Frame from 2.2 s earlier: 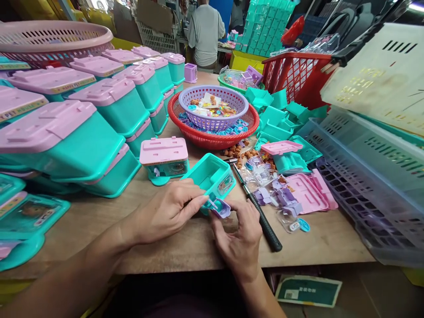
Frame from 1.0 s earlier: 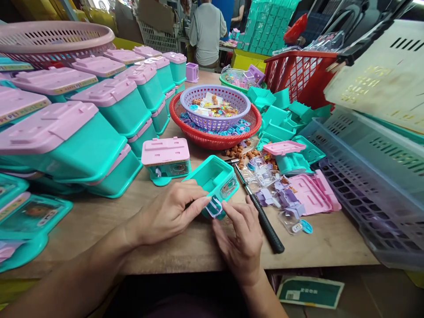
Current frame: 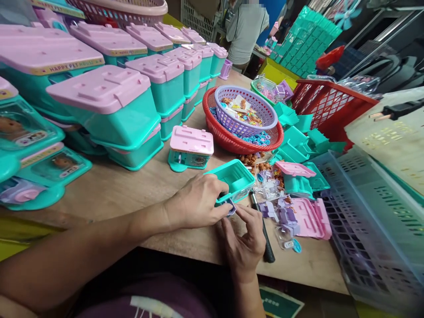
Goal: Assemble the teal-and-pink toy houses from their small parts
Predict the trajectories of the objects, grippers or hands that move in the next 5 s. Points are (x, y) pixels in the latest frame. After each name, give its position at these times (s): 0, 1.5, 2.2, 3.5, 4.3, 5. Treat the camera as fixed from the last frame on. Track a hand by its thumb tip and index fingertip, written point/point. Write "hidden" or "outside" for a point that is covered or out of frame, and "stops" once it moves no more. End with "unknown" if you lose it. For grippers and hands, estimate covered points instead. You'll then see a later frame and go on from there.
open teal toy house body: (231, 182) (228, 185) (230, 186) (230, 195) (228, 193) (230, 197)
small purple plastic part: (230, 208) (225, 213) (226, 215) (218, 219) (220, 217) (221, 216)
left hand: (230, 204)/(222, 203) (223, 209)/(218, 206) (224, 210)/(221, 206) (215, 233)/(215, 214) (218, 227)/(207, 210) (215, 229)/(206, 210)
right hand: (227, 217)/(233, 206) (219, 219)/(226, 211) (218, 219)/(227, 214) (221, 223)/(237, 214) (224, 229)/(226, 211) (224, 230)/(227, 212)

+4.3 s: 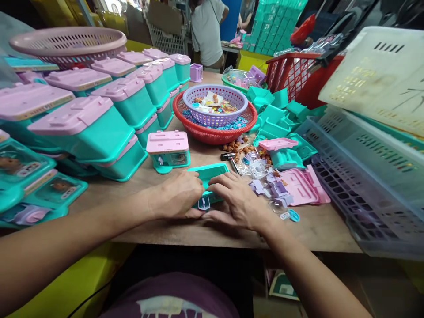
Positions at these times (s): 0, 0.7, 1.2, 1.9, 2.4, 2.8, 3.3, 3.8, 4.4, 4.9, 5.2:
open teal toy house body: (208, 179) (209, 182) (209, 181) (209, 187) (205, 199) (197, 174) (195, 191) (198, 192) (200, 194) stops
small purple plastic part: (204, 202) (204, 201) (203, 199) (202, 194) (194, 198) (200, 197) (206, 219) (209, 221) (208, 225) stops
left hand: (205, 212)/(194, 200) (203, 214)/(192, 200) (205, 208)/(193, 199) (204, 211)/(193, 199) (192, 217)/(184, 204) (200, 212)/(193, 198) (188, 232)/(197, 223) (203, 219)/(195, 219) (206, 220)/(195, 220) stops
right hand: (206, 211)/(208, 195) (208, 212)/(208, 196) (207, 206)/(209, 193) (207, 202)/(209, 190) (200, 207)/(198, 185) (206, 215)/(209, 191) (204, 223)/(206, 214) (207, 226)/(207, 218) (205, 231)/(205, 223) (207, 233)/(206, 224) (206, 235)/(206, 225)

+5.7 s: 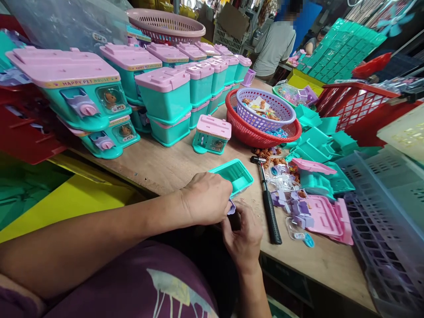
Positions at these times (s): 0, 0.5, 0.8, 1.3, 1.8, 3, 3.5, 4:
open teal toy house body: (231, 178) (229, 177) (229, 181) (230, 182) (228, 181) (225, 184) (226, 181) (228, 178)
small purple plastic part: (231, 208) (228, 203) (227, 208) (227, 211) (225, 207) (217, 207) (215, 197) (214, 191)
left hand: (231, 200)/(220, 200) (229, 208)/(219, 198) (230, 205)/(217, 201) (226, 205)/(217, 203) (228, 204)/(218, 201) (215, 220)/(204, 203) (216, 205)/(205, 196) (214, 198)/(204, 189)
right hand: (225, 214)/(229, 205) (225, 209)/(229, 204) (222, 214)/(227, 207) (220, 218)/(225, 210) (220, 213)/(225, 210) (222, 215)/(228, 195) (218, 205)/(223, 194) (219, 199)/(225, 190)

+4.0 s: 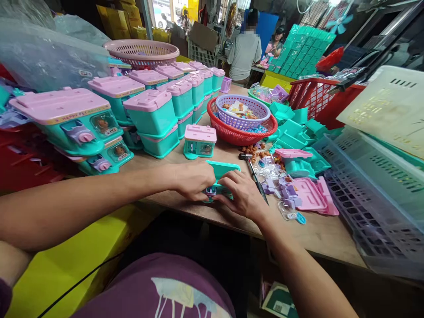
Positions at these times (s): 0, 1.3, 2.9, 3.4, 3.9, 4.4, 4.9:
open teal toy house body: (222, 178) (215, 172) (239, 177) (239, 177) (239, 177) (241, 173) (241, 170)
small purple plastic part: (211, 192) (209, 185) (233, 187) (233, 187) (233, 187) (234, 184) (234, 180)
left hand: (210, 197)/(200, 190) (210, 182)/(212, 149) (271, 133)/(269, 129) unknown
right hand: (214, 197)/(219, 188) (212, 182)/(221, 181) unknown

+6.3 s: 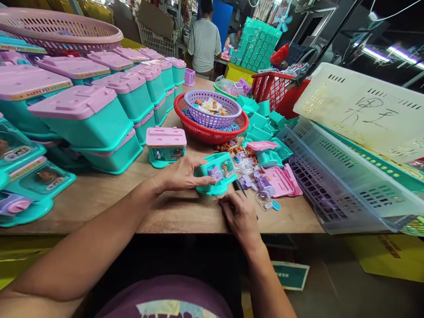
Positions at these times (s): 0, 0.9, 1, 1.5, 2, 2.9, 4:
open teal toy house body: (217, 173) (217, 175) (218, 175) (218, 175) (221, 175) (220, 172) (198, 181)
small purple plastic part: (215, 174) (216, 177) (217, 178) (221, 182) (224, 185) (223, 183) (192, 200)
tiny pink knob: hidden hidden (229, 196) (224, 184) (225, 186) (224, 184) hidden
left hand: (217, 181)/(206, 181) (217, 186)/(206, 180) (218, 186)/(207, 181) (221, 191)/(208, 184) (223, 193)/(209, 187) (221, 194)/(208, 185) (200, 188)/(207, 168)
right hand: (223, 202)/(220, 204) (225, 199)/(224, 203) (231, 196)/(229, 199) (229, 188)/(225, 187) (231, 192)/(227, 189) (226, 192)/(222, 187) (192, 204)/(203, 165)

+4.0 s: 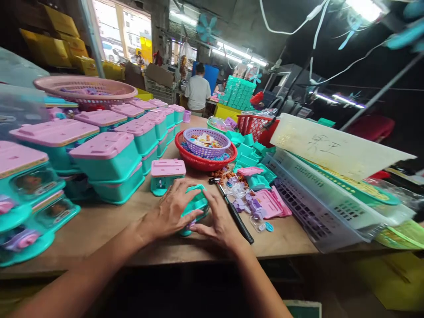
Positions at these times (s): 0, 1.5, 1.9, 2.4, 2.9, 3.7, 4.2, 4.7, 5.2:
open teal toy house body: (195, 207) (202, 186) stops
small purple plastic part: (190, 226) (202, 197) (202, 197) (202, 197) (202, 197) (202, 197) (202, 197) hidden hidden
small teal toy house with pink roof: (168, 175) (165, 193) (171, 207) (169, 221) (175, 221) (173, 220) (172, 221) (158, 220) (158, 220)
small purple plastic part: hidden (203, 220) (211, 225) (203, 221) (193, 229) (183, 236) (195, 222) (172, 188) (138, 179)
left hand: (199, 212)/(205, 193) (174, 203)/(159, 182) (175, 224)/(175, 183) (172, 249)/(187, 193) (174, 245)/(193, 191) (165, 251)/(179, 185) (182, 234)/(176, 183) (114, 198)/(95, 181) (135, 203)/(115, 181)
right hand: (192, 229)/(201, 191) (203, 221)/(201, 212) (211, 225)/(211, 225) (200, 229)/(198, 217) (189, 237)/(191, 220) (184, 246)/(186, 224) (189, 232)/(194, 212) (167, 193)/(179, 178) (128, 178)/(144, 173)

